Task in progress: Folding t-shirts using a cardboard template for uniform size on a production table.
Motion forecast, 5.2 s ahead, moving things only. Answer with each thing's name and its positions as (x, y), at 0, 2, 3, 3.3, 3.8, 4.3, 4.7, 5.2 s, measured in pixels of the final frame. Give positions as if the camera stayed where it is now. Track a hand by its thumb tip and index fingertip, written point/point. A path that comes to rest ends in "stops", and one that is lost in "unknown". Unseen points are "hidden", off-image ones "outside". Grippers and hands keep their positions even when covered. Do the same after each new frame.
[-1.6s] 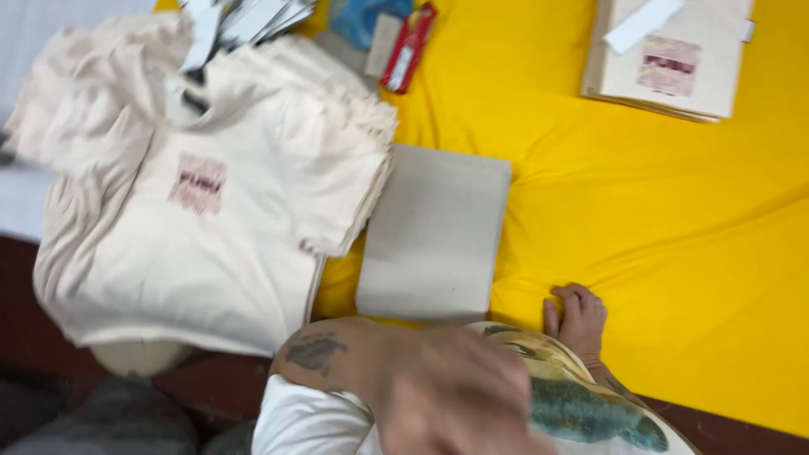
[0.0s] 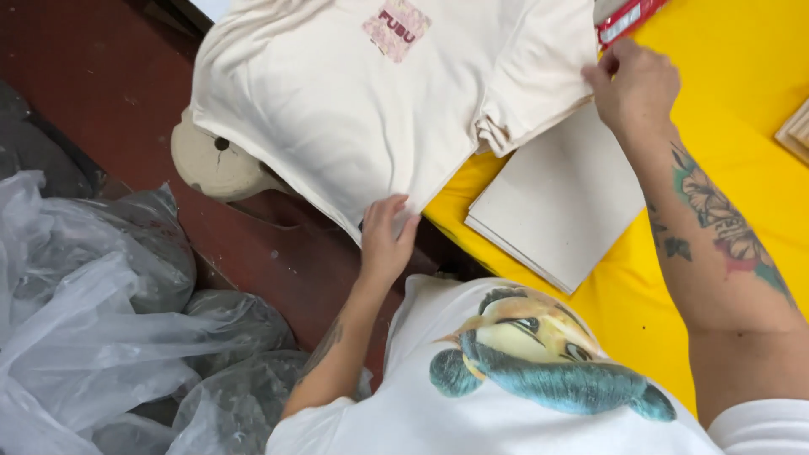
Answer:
cream FUBU t-shirt: (373, 76) outside (776, 362) outside (791, 353) stops
grey cardboard sheet: (562, 196) (562, 196) (562, 196) (562, 196) (561, 180) (589, 189) (785, 382) outside
left hand: (414, 220)/(405, 201) outside (570, 316)/(549, 307) (603, 304)/(614, 298) (602, 220)/(576, 205) (632, 207)/(622, 205) (779, 451)/(784, 433) outside
right hand: (585, 70)/(605, 73) outside outside outside outside outside outside/(801, 414) outside

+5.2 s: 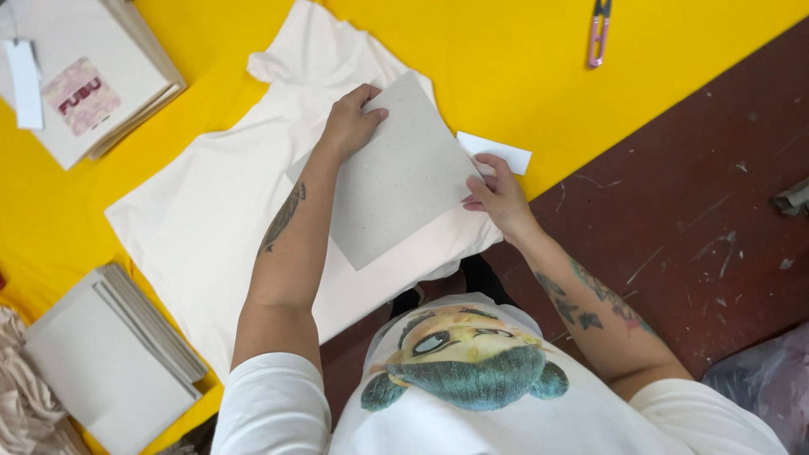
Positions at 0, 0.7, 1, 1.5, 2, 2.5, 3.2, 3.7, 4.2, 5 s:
cream FUBU t-shirt: (297, 209) (297, 209) (297, 209) (290, 213) (287, 212) (296, 217) (313, 255) (326, 249) stops
grey cardboard sheet: (386, 171) (384, 173) (383, 171) (386, 180) (387, 174) (387, 192) stops
left hand: (385, 114)/(384, 99) (387, 113)/(392, 82) (385, 105)/(393, 84) (386, 112)/(387, 100) (384, 110)/(384, 93) (315, 76)/(290, 65) (410, 210)/(411, 205) (163, 210)/(162, 202) (158, 323)/(153, 306) (253, 194)/(256, 188)
right hand: (470, 182)/(478, 158) (381, 182)/(373, 154) (381, 178)/(372, 150) (393, 178)/(377, 152) (381, 176)/(374, 148) (383, 177)/(371, 146) (391, 170)/(393, 159) (373, 180)/(400, 167) (375, 173)/(387, 132) (426, 136)/(417, 131)

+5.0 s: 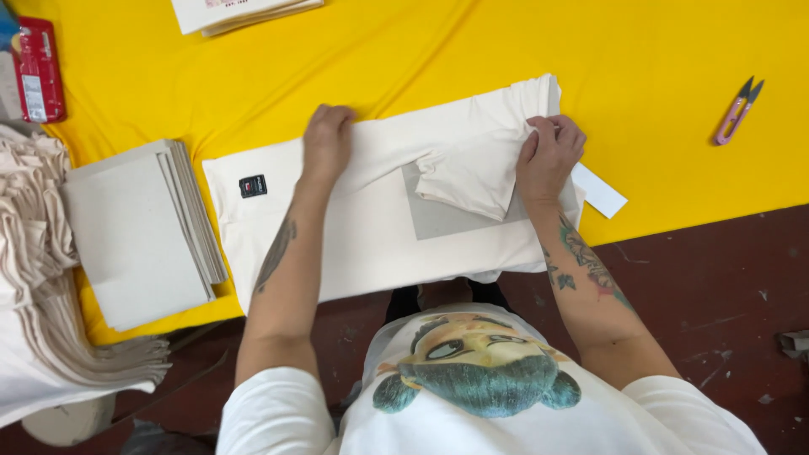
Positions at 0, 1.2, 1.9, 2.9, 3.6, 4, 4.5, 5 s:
cream FUBU t-shirt: (392, 202) (410, 204) (389, 204) (398, 194) (403, 189) (395, 199) (388, 192) (371, 192)
left hand: (343, 119)/(349, 114) (508, 190)/(501, 163) (503, 282)/(501, 270) (452, 179)/(489, 174) (518, 197)/(511, 159) (503, 191)/(505, 162) (274, 294)/(279, 272) (235, 244)/(214, 235)
right hand: (538, 129)/(533, 121) (522, 132)/(516, 114) (472, 154)/(477, 143) (513, 155)/(509, 146) (567, 200)/(580, 206) (505, 170)/(502, 146) (508, 139)/(516, 135) (513, 127)/(521, 124)

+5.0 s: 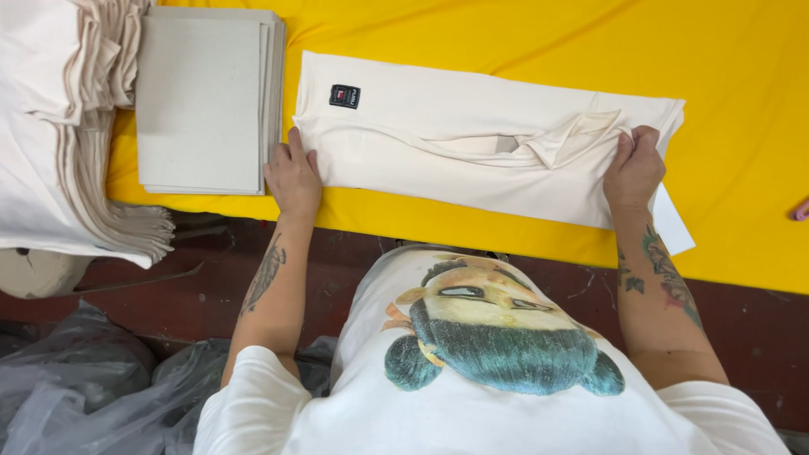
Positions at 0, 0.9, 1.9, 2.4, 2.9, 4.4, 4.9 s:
cream FUBU t-shirt: (480, 142) (488, 141) (491, 139) (491, 140) (492, 141) (483, 142) (555, 146)
left hand: (308, 147)/(293, 129) (460, 156)/(474, 121) (565, 121)/(566, 118) (590, 143)/(596, 140) (615, 133)/(618, 131) (322, 122)/(289, 86) (499, 103)/(497, 80)
right hand: (628, 133)/(634, 134) (622, 137)/(629, 142) (623, 139)/(629, 143) (624, 136)/(630, 138) (625, 149)/(637, 139) (526, 186)/(566, 162) (485, 230)/(498, 190)

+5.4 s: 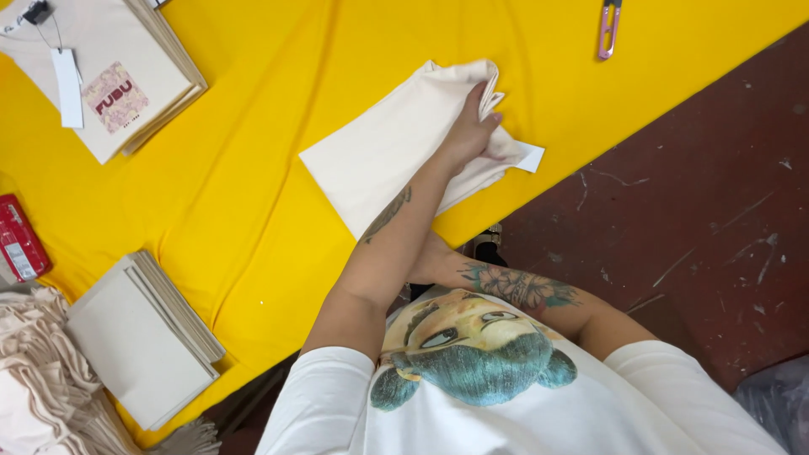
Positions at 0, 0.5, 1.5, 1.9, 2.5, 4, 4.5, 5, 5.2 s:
cream FUBU t-shirt: (398, 149) (412, 138) (418, 144) (398, 117) (372, 180) (362, 178) (359, 171) (362, 180) (365, 193)
left hand: (500, 112)/(482, 80) (375, 185)/(376, 162) (343, 195)/(314, 185) (348, 146)/(342, 120) (288, 255)/(286, 232) (324, 277)/(300, 262) (341, 234)/(326, 217) (424, 138)/(420, 101) (396, 126)/(389, 114)
right hand: (385, 263)/(382, 241) (503, 134)/(533, 111) (423, 144)/(435, 102) (450, 94)/(463, 71) (480, 131)/(481, 112) (445, 209)/(456, 195) (467, 175)/(467, 157) (445, 133)/(454, 123) (434, 118)/(447, 117)

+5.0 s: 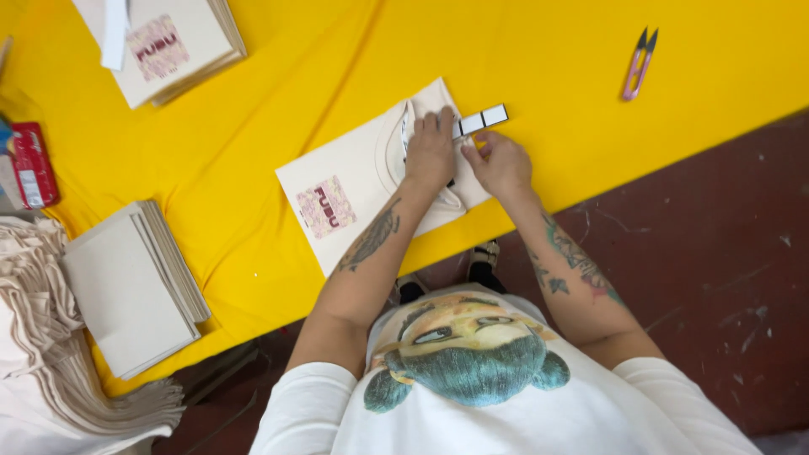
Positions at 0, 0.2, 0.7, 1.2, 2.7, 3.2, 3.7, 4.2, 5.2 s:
cream FUBU t-shirt: (379, 177) (380, 189) (371, 204) (375, 198) (369, 196) (362, 194) (359, 198) (357, 194) (352, 192)
left hand: (446, 148)/(448, 113) (422, 131)/(418, 119) (398, 161)/(390, 156) (403, 149)/(396, 142) (405, 140)/(400, 130) (391, 118)/(384, 105) (402, 110)/(411, 92) (399, 102)/(403, 94) (425, 203)/(434, 196)
right hand: (466, 147)/(476, 139) (459, 131)/(471, 132) (435, 149)/(445, 128) (419, 165)/(426, 122) (414, 167)/(410, 124) (405, 162)/(401, 152) (392, 169)/(394, 172) (410, 190)/(405, 177) (403, 201)/(369, 163)

